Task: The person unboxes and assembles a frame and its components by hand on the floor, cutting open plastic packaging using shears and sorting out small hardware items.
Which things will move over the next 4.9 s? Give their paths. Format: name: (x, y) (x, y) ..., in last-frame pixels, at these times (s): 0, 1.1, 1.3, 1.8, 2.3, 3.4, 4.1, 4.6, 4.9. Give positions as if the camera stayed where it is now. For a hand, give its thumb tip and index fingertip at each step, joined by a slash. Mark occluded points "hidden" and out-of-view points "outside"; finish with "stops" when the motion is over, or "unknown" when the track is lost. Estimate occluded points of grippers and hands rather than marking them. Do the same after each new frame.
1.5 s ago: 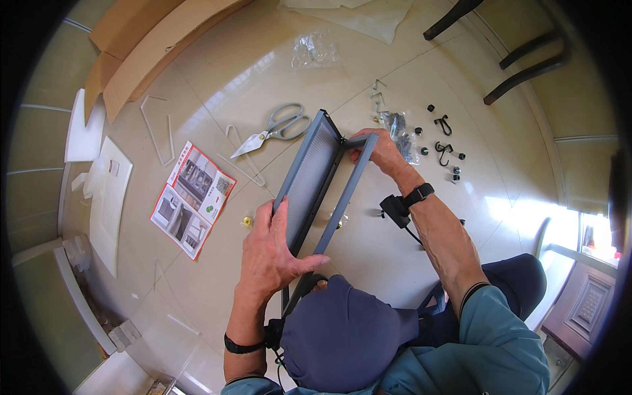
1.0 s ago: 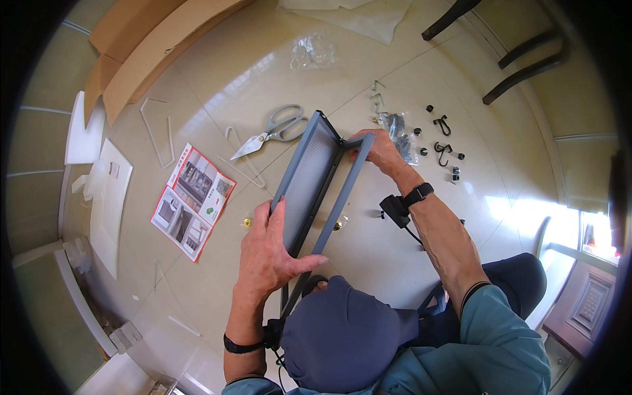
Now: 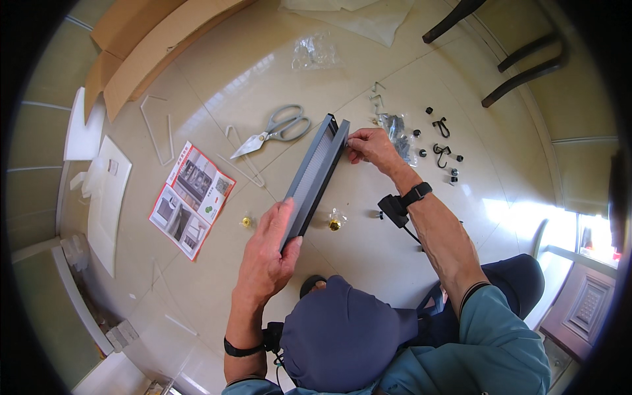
gray metal mesh shelf with frame: (314, 178) (323, 179) (322, 178) (323, 178) (317, 184) (311, 181) (261, 191) (245, 204) (252, 204)
small hex key with screw: (348, 144) (348, 140) (349, 139) (351, 130) (350, 128) (361, 123) (369, 105) (357, 148) (342, 153)
left hand: (298, 244)/(287, 201) (286, 235)/(293, 199) (281, 229)/(292, 196) (286, 216)/(297, 187) (284, 212)/(294, 183) (280, 200)/(280, 176) (212, 238)/(204, 222) (215, 261)/(204, 246) (219, 262)/(206, 248)
right hand: (350, 141)/(346, 144) (351, 139)/(346, 141) (352, 139)/(347, 141) (353, 131)/(347, 131) (354, 130)/(347, 130) (367, 126)/(360, 125) (381, 112)/(370, 110) (370, 152)/(360, 146) (351, 160)/(344, 152)

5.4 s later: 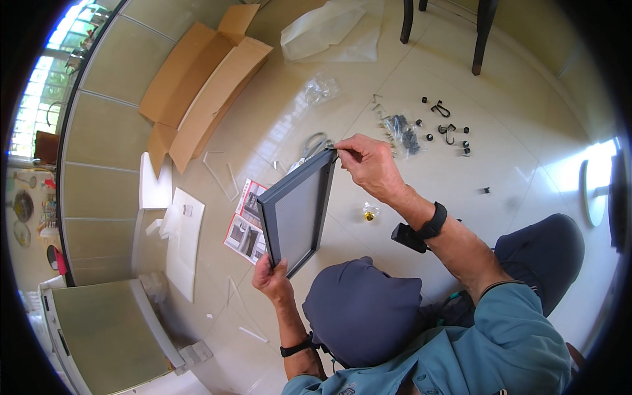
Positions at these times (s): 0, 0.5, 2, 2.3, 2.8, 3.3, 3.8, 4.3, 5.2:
gray metal mesh shelf with frame: (296, 212) (296, 214) (327, 218) (322, 222) (321, 222) (320, 222) (323, 221) (324, 226) (326, 228)
small hex key with screw: (334, 148) (333, 149) (358, 167) (351, 153) (340, 143) (351, 158) (352, 189) (325, 227) (341, 222)
left hand: (284, 260)/(271, 249) (285, 261)/(271, 252) (309, 250)/(304, 241) (305, 257)/(302, 248) (305, 255)/(301, 246) (304, 255)/(299, 246) (308, 253)/(305, 245) (310, 251)/(311, 246) (312, 250)/(308, 241)
right hand: (343, 152)/(338, 147) (341, 152)/(337, 148) (363, 170)/(359, 169) (357, 158)/(354, 155) (350, 148)/(346, 140) (357, 162)/(354, 157) (358, 188)/(354, 189) (333, 224)/(325, 222) (343, 220)/(333, 220)

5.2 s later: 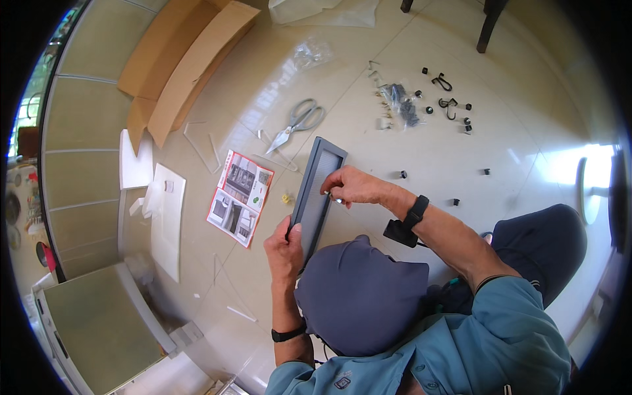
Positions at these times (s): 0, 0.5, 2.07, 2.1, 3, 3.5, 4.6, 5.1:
gray metal mesh shelf with frame: (315, 202) (316, 203) (315, 199) (316, 198) (318, 190) stops
small hex key with screw: (332, 196) (317, 196) hidden hidden hidden hidden hidden (417, 134)
clear plastic bag of dark hardware: (400, 105) (400, 105) (400, 105) (400, 105) (400, 99) (408, 98) (415, 99) (424, 81)
left hand: (300, 227)/(296, 217) (304, 229)/(301, 221) (287, 226)/(290, 229) (287, 225)/(290, 229) (287, 218)/(286, 221) (290, 217)/(291, 221) (290, 217)/(291, 217) (290, 219)/(291, 216)
right hand: (334, 194)/(323, 194) (320, 203)/(313, 200) (417, 126)/(417, 126) (419, 127)/(419, 127) (409, 124)/(408, 110) (415, 118)/(414, 115) (410, 120)/(411, 115) (443, 87)/(433, 86)

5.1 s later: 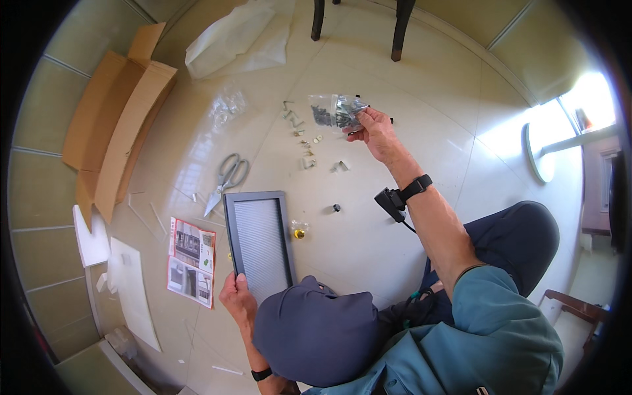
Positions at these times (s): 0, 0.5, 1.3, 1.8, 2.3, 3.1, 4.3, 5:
gray metal mesh shelf with frame: (260, 244) (260, 244) (259, 243) (260, 244) (261, 246) (261, 245) (259, 248) (276, 250)
clear plastic bag of dark hardware: (335, 112) (301, 122) (299, 127) (301, 130) (322, 129) (340, 141) (338, 147) (334, 149)
left hand: (239, 276)/(240, 272) (239, 276)/(241, 272) (238, 276)/(240, 274) (238, 278)/(238, 275) (241, 276)/(239, 272) (241, 276)/(241, 272) (232, 260)/(227, 257) (256, 200)/(254, 195)
right hand: (358, 110)/(349, 111) (333, 110)/(321, 115) (331, 112)/(320, 119) (332, 113)/(324, 122) (345, 120)/(339, 128) (360, 141)/(354, 142) (368, 147)/(371, 151) (355, 160)/(359, 151)

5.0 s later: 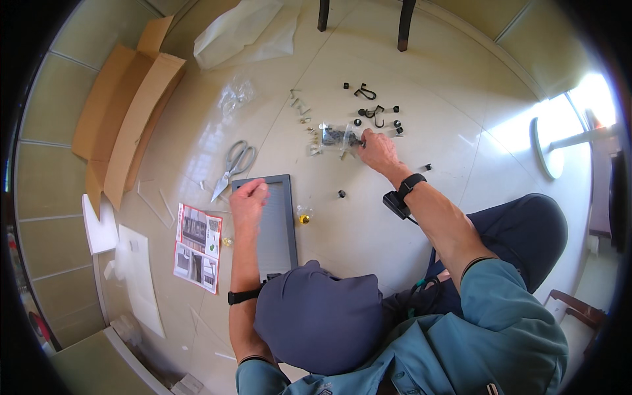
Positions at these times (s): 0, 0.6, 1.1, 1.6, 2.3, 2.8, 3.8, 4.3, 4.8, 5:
clear plastic bag of dark hardware: (340, 137) (293, 162) (296, 163) (295, 157) (280, 172) (291, 156) (292, 166) (328, 188) (304, 218) (283, 218)
left hand: (261, 186)/(259, 181) (280, 160)/(282, 155) (288, 167)/(287, 160) (295, 170)/(292, 157) (259, 170)/(262, 159) (280, 173)/(272, 153) (277, 166)/(277, 154) (317, 172)/(319, 171) (291, 187)/(298, 193) (265, 196)/(272, 201)
right hand: (361, 148)/(365, 139) (326, 153)/(325, 147) (300, 167)/(304, 155) (311, 167)/(310, 162) (292, 155)/(291, 152) (307, 130)/(306, 139) (305, 144)/(301, 152) (329, 168)/(330, 172) (312, 188)/(314, 200) (301, 168)/(301, 173)

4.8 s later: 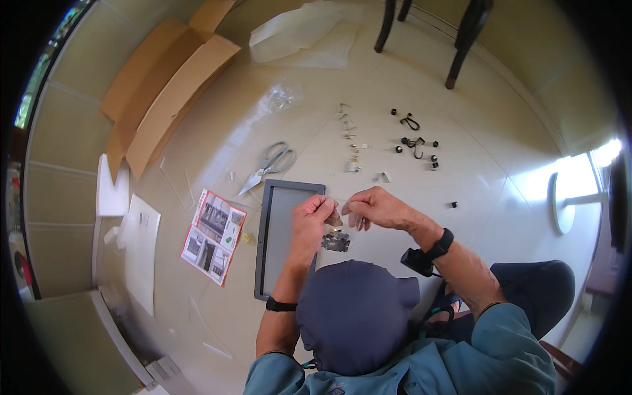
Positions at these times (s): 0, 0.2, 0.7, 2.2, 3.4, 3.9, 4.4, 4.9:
clear plastic bag of dark hardware: (336, 231) (316, 227) (277, 222) (277, 212) (289, 212) (291, 212) (286, 218) (289, 213)
gray-handled shears: (266, 169) (266, 169) (264, 171) (314, 198) (299, 208) (299, 209) (303, 204) (301, 154)
small clear plastic strip: hidden hidden hidden hidden hidden hidden (269, 192) (257, 238)
left hand: (330, 199)/(335, 206) (301, 202)/(307, 208) (254, 211)/(258, 211) (264, 209)/(264, 203) (283, 208)/(281, 208) (285, 207)/(282, 207) (263, 188)/(259, 186) (255, 238)/(256, 234)
right hand: (350, 205)/(349, 216) (341, 182)/(339, 187) (292, 164)/(284, 162) (337, 202)/(320, 188) (325, 207)/(306, 198) (321, 210)/(305, 200) (322, 206)/(312, 196) (310, 161)/(308, 146)

